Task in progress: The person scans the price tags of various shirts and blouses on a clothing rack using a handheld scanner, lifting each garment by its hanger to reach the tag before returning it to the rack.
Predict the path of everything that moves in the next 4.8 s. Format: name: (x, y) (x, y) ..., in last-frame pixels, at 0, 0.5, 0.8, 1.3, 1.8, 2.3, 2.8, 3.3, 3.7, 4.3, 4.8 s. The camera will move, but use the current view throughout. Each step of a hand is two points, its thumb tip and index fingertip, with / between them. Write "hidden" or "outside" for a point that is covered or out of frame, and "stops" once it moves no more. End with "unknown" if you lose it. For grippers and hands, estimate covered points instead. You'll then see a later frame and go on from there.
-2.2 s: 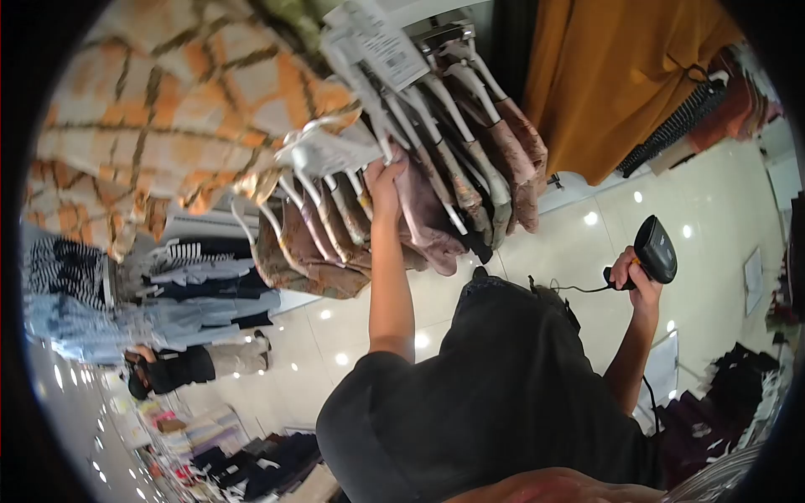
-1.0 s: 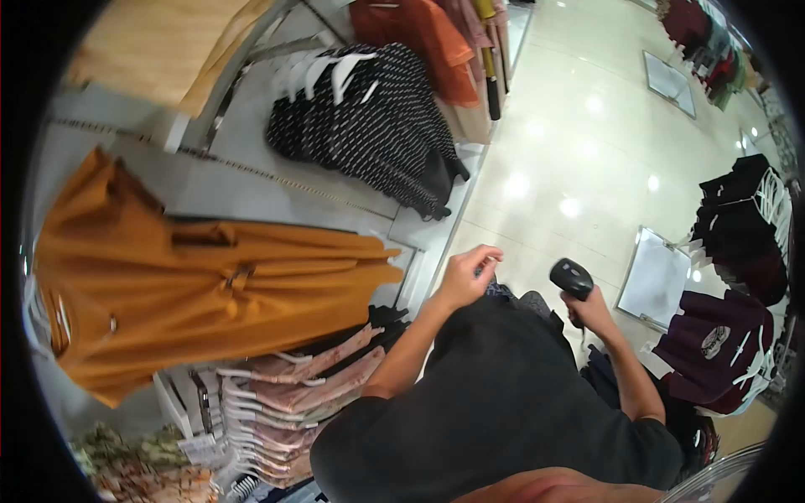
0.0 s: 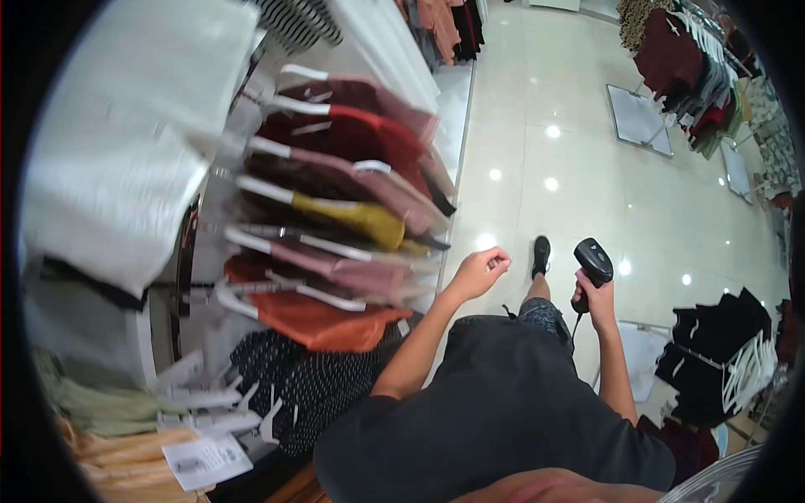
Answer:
black handheld barcode scanner: (592, 263) (608, 85) (572, 36) outside outside outside outside outside outside outside outside
left hand: (507, 264)/(505, 262) (536, 117)/(531, 118) (482, 70)/(480, 76) (476, 7)/(474, 11) outside outside outside outside outside outside outside
right hand: (577, 273)/(578, 274) (600, 93)/(601, 96) (566, 42)/(566, 44) outside outside outside outside outside outside outside outside

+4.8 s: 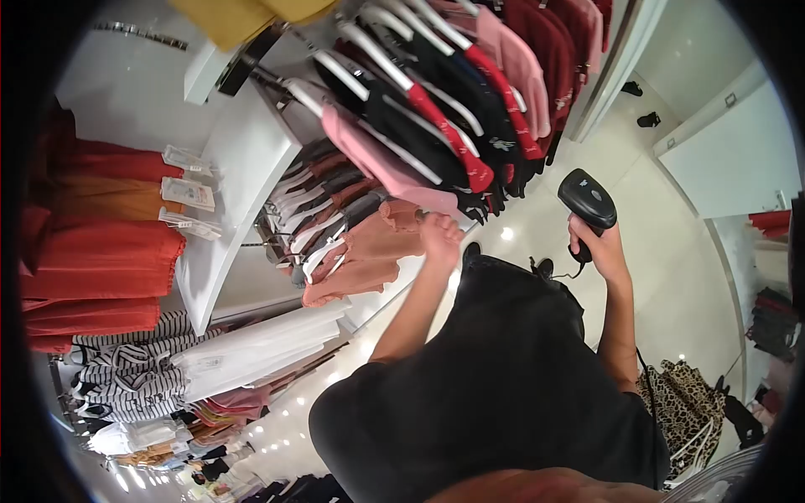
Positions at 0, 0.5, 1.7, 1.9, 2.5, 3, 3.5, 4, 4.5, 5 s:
black handheld barcode scanner: (587, 201) (665, 219) (631, 37) (632, 29) (649, 38) (643, 46) (606, 43) (603, 50) (612, 47) (622, 54)
pink collared shirt with price tag: (589, 31) (589, 31) (589, 31) (589, 31) (556, 37) (562, 20) (558, 6) (559, 7) (559, 5) (563, 10)
left hand: (437, 209)/(439, 217) (533, 165)/(538, 169) (584, 72)/(576, 66) (583, 65)/(580, 70) (577, 67)/(563, 65) (580, 49)/(581, 49) (587, 60)/(585, 58) (585, 65)/(587, 66) (591, 60)/(593, 55) (586, 54)/(591, 54)
right hand: (570, 225)/(571, 220) (649, 235)/(643, 231) (627, 54)/(617, 44) (631, 46)/(621, 37) (657, 54)/(643, 45) (652, 64)/(639, 57) (622, 64)/(615, 63) (621, 67)/(612, 66) (627, 61)/(625, 64) (637, 72)/(631, 71)

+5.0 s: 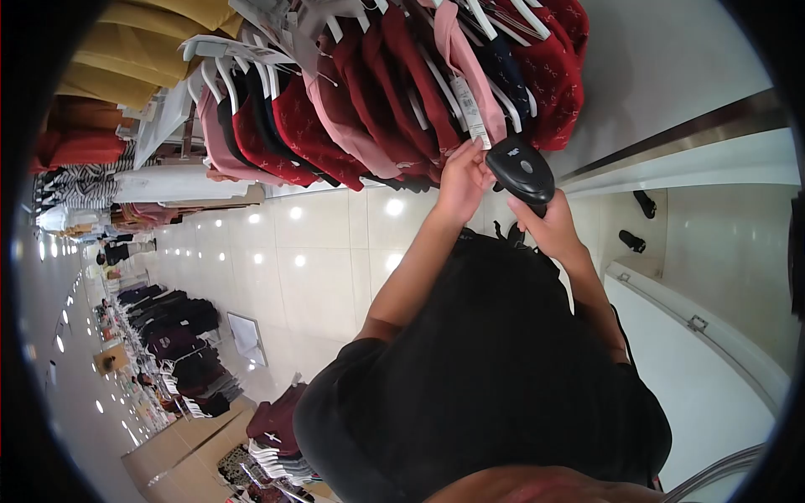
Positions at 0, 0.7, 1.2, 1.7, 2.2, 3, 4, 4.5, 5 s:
black handheld barcode scanner: (521, 171) (557, 214) (577, 179) (302, 177) (358, 244) (356, 191) (341, 189) (345, 249) (363, 304)
navy patterned outfit on white hanger: (275, 126) (275, 126) (275, 126) (275, 126) (275, 126) (277, 118) (262, 160) (231, 197) (226, 252)
pink collared shirt with price tag: (473, 75) (457, 130) stops
left hand: (478, 138)/(487, 142) (484, 173)/(485, 164) (469, 218)/(472, 213) (354, 254)/(356, 250) (310, 257)/(315, 251) (280, 119)/(263, 96) (260, 162)/(256, 145) (219, 226)/(209, 216) (209, 265)/(199, 256)
right hand: (510, 204)/(511, 196) (549, 246)/(551, 243) (559, 208)/(553, 190) (324, 237)/(326, 200) (355, 274)/(359, 264) (346, 218)/(346, 199) (326, 217)/(329, 191) (327, 264)/(330, 258) (346, 315)/(349, 310)

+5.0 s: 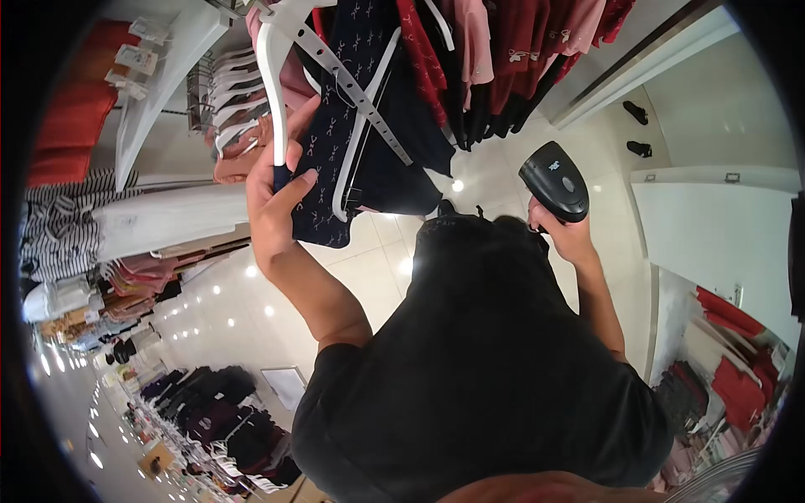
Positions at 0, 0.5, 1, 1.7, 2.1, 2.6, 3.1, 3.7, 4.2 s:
black handheld barcode scanner: (555, 182) (621, 221) (669, 256) (667, 247) (650, 232) (602, 178) (574, 158) (585, 130) (593, 138)
navy patterned outfit on white hanger: (352, 145) (456, 203) (514, 173) (565, 226) (488, 263) (428, 195) (406, 121) (400, 82) (385, 57)
left hand: (312, 183)/(290, 170) (513, 207)/(469, 153) (612, 180)/(609, 166) (587, 277)/(588, 241) (488, 343)/(471, 332) (448, 258)/(423, 240) (442, 166)/(428, 126) (389, 64)/(380, 39) (375, 16)/outside
right hand: (532, 212)/(533, 204) (602, 244)/(598, 229) (649, 272)/(646, 256) (648, 264)/(646, 247) (634, 252)/(630, 235) (582, 199)/(578, 180) (551, 177)/(549, 160) (565, 150)/(561, 133) (574, 155)/(570, 140)

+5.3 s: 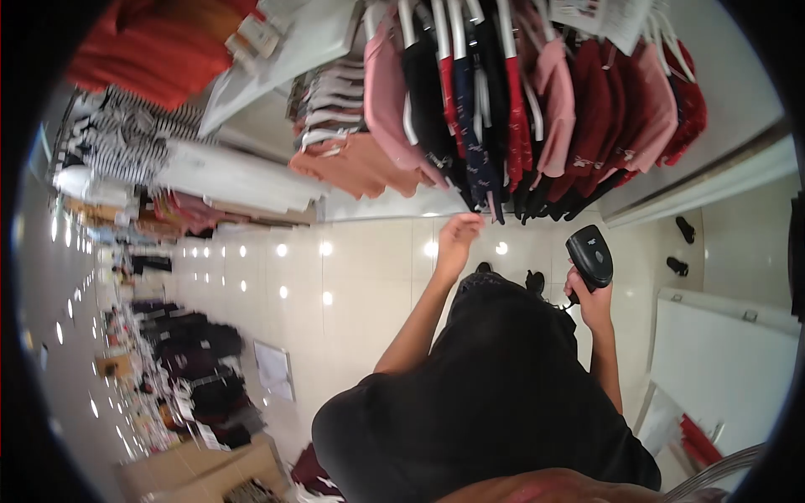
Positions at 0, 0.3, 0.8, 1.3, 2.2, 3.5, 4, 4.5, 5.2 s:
black handheld barcode scanner: (589, 257) (554, 238) (446, 213) (390, 208) (372, 177) (344, 259) (352, 295) (354, 318) (350, 275)
grey striped blouse on white hanger: hidden hidden hidden (325, 137) (330, 128) (292, 175) (239, 228) (226, 260) (211, 273)
left hand: (467, 221)/(472, 212) (479, 251)/(484, 243) (391, 247)/(393, 241) (325, 225)/(328, 223) (307, 137)/(307, 129) (282, 175)/(281, 176) (227, 231)/(226, 231) (198, 242)/(201, 241) (176, 234)/(179, 236)
right hand: (570, 276)/(570, 261) (542, 259)/(537, 248) (438, 235)/(436, 226) (382, 227)/(380, 218) (361, 193)/(363, 191) (331, 265)/(340, 256) (341, 306)/(343, 295) (343, 328)/(346, 326) (346, 284)/(353, 261)

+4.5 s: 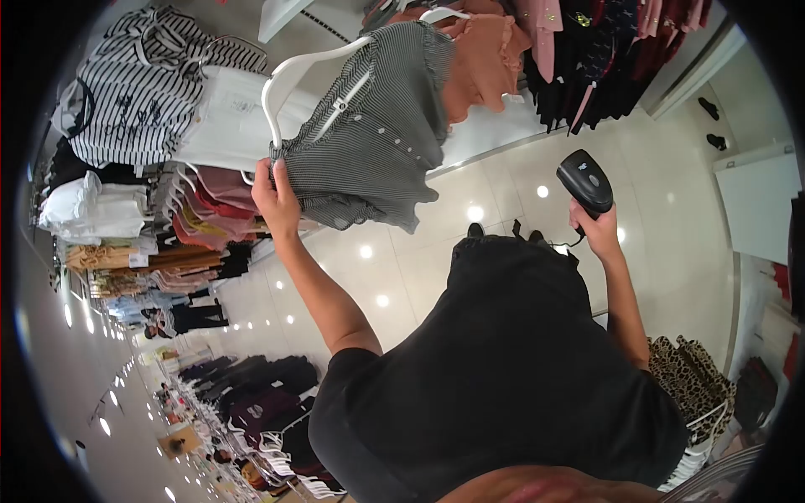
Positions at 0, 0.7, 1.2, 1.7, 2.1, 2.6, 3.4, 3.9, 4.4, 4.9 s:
black handheld barcode scanner: (585, 182) (531, 152) (493, 142) (425, 116) (444, 124) (471, 158) (476, 147) (469, 183) (501, 201) (547, 178)
grey striped blouse on white hanger: (371, 136) (371, 128) (383, 141) (443, 122) (439, 123) (429, 111) (472, 97) (460, 103) (469, 132) (468, 161)
left hand: (279, 161)/(281, 164) (239, 141)/(245, 147) (309, 141)/(313, 145) (399, 146)/(396, 138) (399, 136)/(400, 137) (383, 139)/(385, 137) (412, 137)/(417, 134) (415, 137)/(416, 138) (413, 160)/(412, 161) (426, 169)/(417, 174)
right hand: (572, 204)/(571, 204) (527, 168)/(531, 133) (481, 168)/(470, 140) (415, 149)/(402, 119) (431, 157)/(420, 123) (454, 190)/(448, 157) (460, 172)/(458, 155) (460, 211)/(469, 218) (495, 225)/(504, 232) (540, 190)/(541, 142)

